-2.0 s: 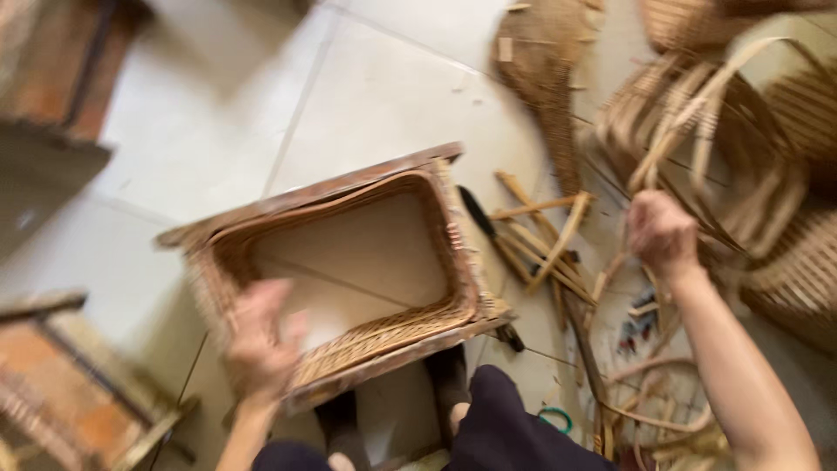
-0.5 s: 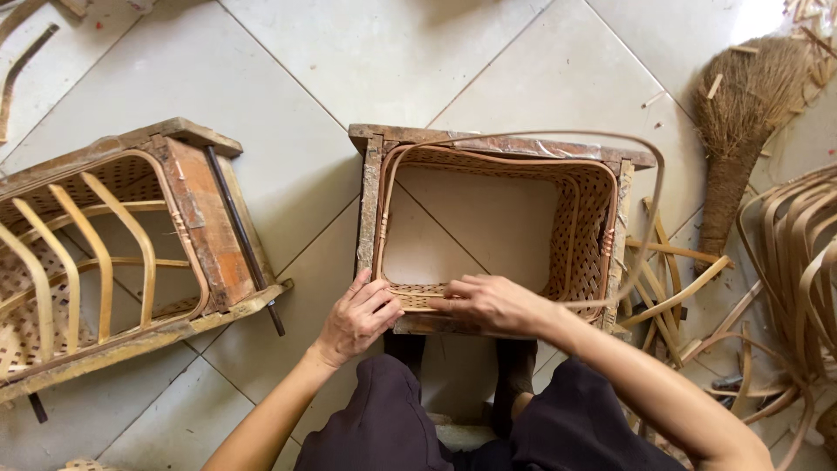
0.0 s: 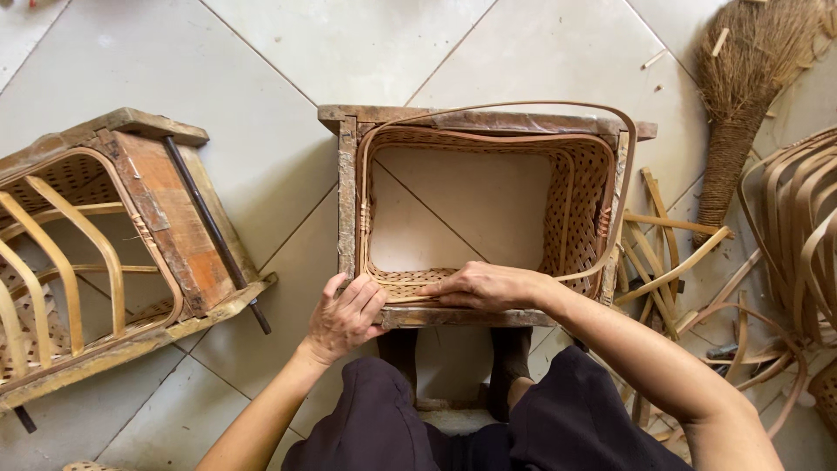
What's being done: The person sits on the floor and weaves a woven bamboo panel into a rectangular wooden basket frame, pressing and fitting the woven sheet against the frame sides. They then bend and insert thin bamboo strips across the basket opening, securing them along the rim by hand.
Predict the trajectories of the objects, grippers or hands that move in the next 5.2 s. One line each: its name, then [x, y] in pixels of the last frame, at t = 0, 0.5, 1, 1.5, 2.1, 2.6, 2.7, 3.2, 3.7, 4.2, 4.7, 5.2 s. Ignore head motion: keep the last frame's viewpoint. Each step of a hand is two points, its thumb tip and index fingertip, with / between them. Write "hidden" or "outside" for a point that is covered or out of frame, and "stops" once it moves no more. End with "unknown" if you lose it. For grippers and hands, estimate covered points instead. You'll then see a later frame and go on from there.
wooden frame with woven basket: [484, 216] [484, 216] [476, 229] [469, 227] [468, 229] [466, 229] [466, 229] [466, 230] [465, 229] [464, 235] [463, 241] [468, 244]
thin bamboo rim hoop: [494, 199] [496, 203] [480, 218] [467, 201] [467, 208] [464, 211] [463, 211] [463, 211] [469, 209] [473, 212] [468, 221] [472, 233]
left hand: [388, 326]/[383, 290] [383, 320]/[383, 296] [376, 329]/[381, 304] [374, 332]/[380, 310] [377, 335]/[377, 309] [375, 329]/[375, 304] [377, 330]/[374, 304] [376, 328]/[376, 303] [391, 320]/[382, 295] [400, 322]/[390, 298] [398, 333]/[383, 303] [400, 335]/[382, 309]
right hand: [443, 304]/[418, 291] [442, 308]/[417, 294] [621, 163]/[656, 146] [611, 140]/[619, 143] [601, 208]/[626, 194] [579, 319]/[568, 293] [579, 319]/[568, 299] [573, 325]/[565, 299] [574, 317]/[565, 299] [548, 323]/[576, 307] [623, 395]/[602, 344] [471, 131]/[474, 121]

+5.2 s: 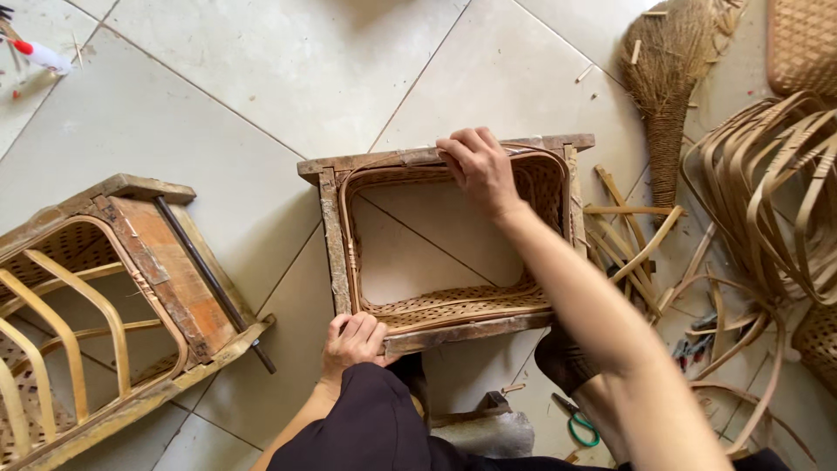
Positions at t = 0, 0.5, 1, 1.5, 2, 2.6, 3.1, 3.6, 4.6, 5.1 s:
wooden frame with woven basket: [451, 246] [447, 244] [447, 244] [447, 244] [447, 244] [435, 248] [435, 248] [435, 251] [453, 236] [451, 240]
thin bamboo rim hoop: [454, 239] [455, 246] [460, 247] [455, 250] [443, 252] [439, 249] [437, 248] [439, 248] [453, 250] [444, 256]
left hand: [402, 348]/[381, 326] [343, 211]/[326, 202] [350, 219]/[321, 214] [434, 192]/[450, 176] [466, 207]/[472, 194] [472, 224]/[465, 224] [465, 218]/[459, 221] [470, 203]/[464, 205] [481, 203]/[448, 139] [473, 203]/[443, 156]
right hand: [438, 149]/[439, 140] [441, 196]/[442, 190] [451, 222]/[452, 218] [453, 207]/[447, 197] [561, 237]/[588, 218] [575, 227]/[577, 215] [571, 213]/[569, 212] [563, 219]/[586, 229] [455, 333]/[459, 321] [426, 341]/[435, 327]

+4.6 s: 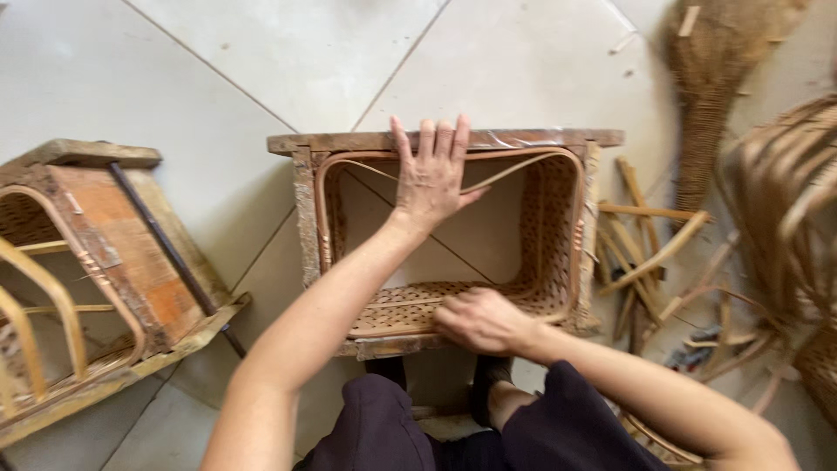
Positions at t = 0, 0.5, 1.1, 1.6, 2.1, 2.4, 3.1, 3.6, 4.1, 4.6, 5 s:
thin bamboo rim hoop: [449, 242] [439, 248] [428, 252] [425, 251] [426, 248] [423, 246] [427, 249] [427, 246] [421, 246] [452, 237] [454, 233]
left hand: [486, 191]/[455, 113] [478, 190]/[448, 134] [469, 192]/[444, 138] [466, 193]/[441, 141] [465, 192]/[439, 142] [463, 192]/[437, 145] [479, 185]/[440, 147] [481, 184]/[443, 147] [456, 322]/[464, 307] [452, 343]/[461, 290] [456, 336]/[462, 290]
right hand: [443, 332]/[448, 319] [410, 339]/[422, 322] [406, 335]/[414, 318] [402, 330]/[412, 310] [398, 319]/[408, 298] [397, 335]/[412, 316] [397, 330]/[405, 310] [398, 336]/[407, 315] [555, 323]/[562, 316] [390, 247]/[389, 236] [311, 229]/[336, 231]

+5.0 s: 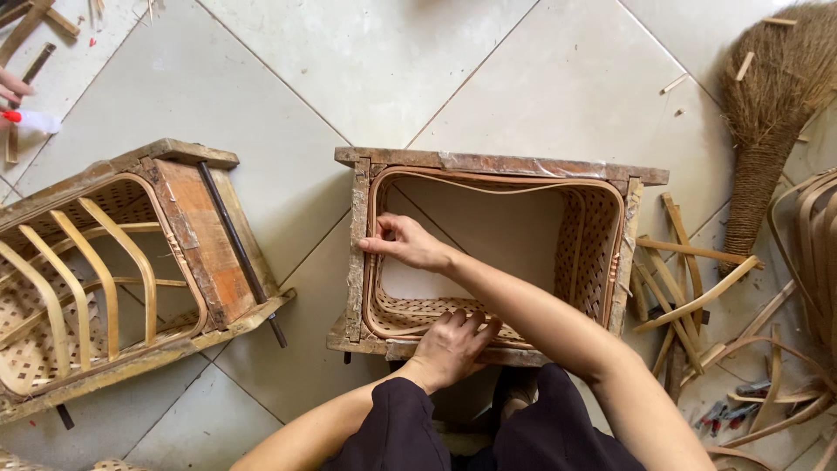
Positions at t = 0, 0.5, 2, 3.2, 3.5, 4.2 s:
wooden frame with woven basket: [492, 255] [492, 256] [490, 251] [482, 257] [480, 253] [495, 235]
left hand: [485, 362]/[496, 316] [482, 362]/[492, 323] [483, 351]/[489, 318] [381, 173]/[379, 165] [386, 184]/[389, 175] [491, 334]/[504, 292]
right hand: [360, 242]/[381, 246] [364, 245]/[382, 245] [366, 237]/[380, 242] [479, 186]/[483, 177] [493, 195]/[492, 181] [628, 274]/[641, 263]

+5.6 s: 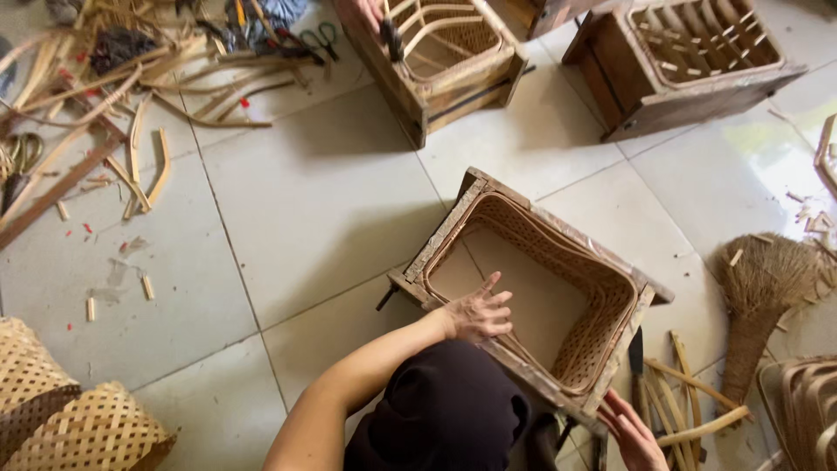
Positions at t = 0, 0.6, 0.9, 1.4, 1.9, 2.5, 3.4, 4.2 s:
wooden frame with woven basket: [530, 301] [517, 297] [496, 311] [483, 319] [480, 338] [512, 333] [518, 339] [530, 341]
thin bamboo rim hoop: [530, 301] [527, 300] [525, 323] [525, 347] stops
pale bamboo strip: hidden hidden hidden hidden hidden hidden outside [493, 307]
left hand: [503, 346]/[516, 326] [474, 340]/[497, 322] [505, 375]/[512, 351] [524, 422]/[546, 366] [504, 442]/[515, 420] [562, 417]/[563, 409] [464, 239]/[473, 250] [453, 240]/[470, 255]
right hand: [619, 399]/[604, 378] [556, 432]/[541, 421] [515, 453]/[503, 445] outside outside outside outside [478, 214]/[480, 237]

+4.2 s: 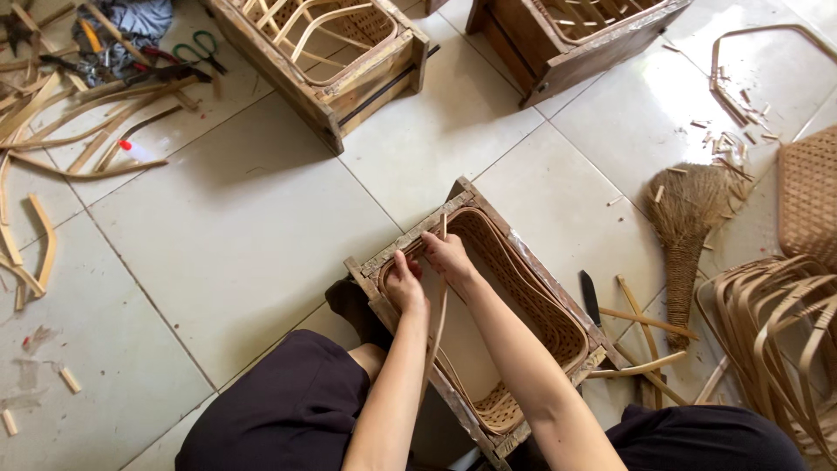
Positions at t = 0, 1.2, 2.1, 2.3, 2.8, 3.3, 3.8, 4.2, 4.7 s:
wooden frame with woven basket: [484, 321] [466, 330] [466, 330] [466, 330] [466, 330] [462, 329] [470, 322] stops
pale bamboo strip: [441, 298] [543, 275] [499, 297] [505, 296] [488, 308] [501, 288] stops
tan bamboo strip: [647, 322] [647, 322] [647, 322] [647, 322] [647, 322] [618, 332] [640, 220] [492, 306] [488, 311]
left hand: [389, 236]/[410, 247] [555, 352]/[552, 343] [528, 330]/[527, 336] [527, 322]/[517, 330] [487, 419]/[492, 409] [481, 431]/[479, 420] [534, 380]/[531, 335] [531, 373]/[532, 367] [527, 384]/[527, 378]
right hand: [405, 209]/[411, 232] [524, 215]/[531, 223] [446, 253]/[451, 241] [518, 260]/[516, 230] [663, 370]/[671, 372] [607, 315]/[611, 311] [642, 247]/[643, 251] [455, 274]/[464, 266] [462, 268]/[474, 269]

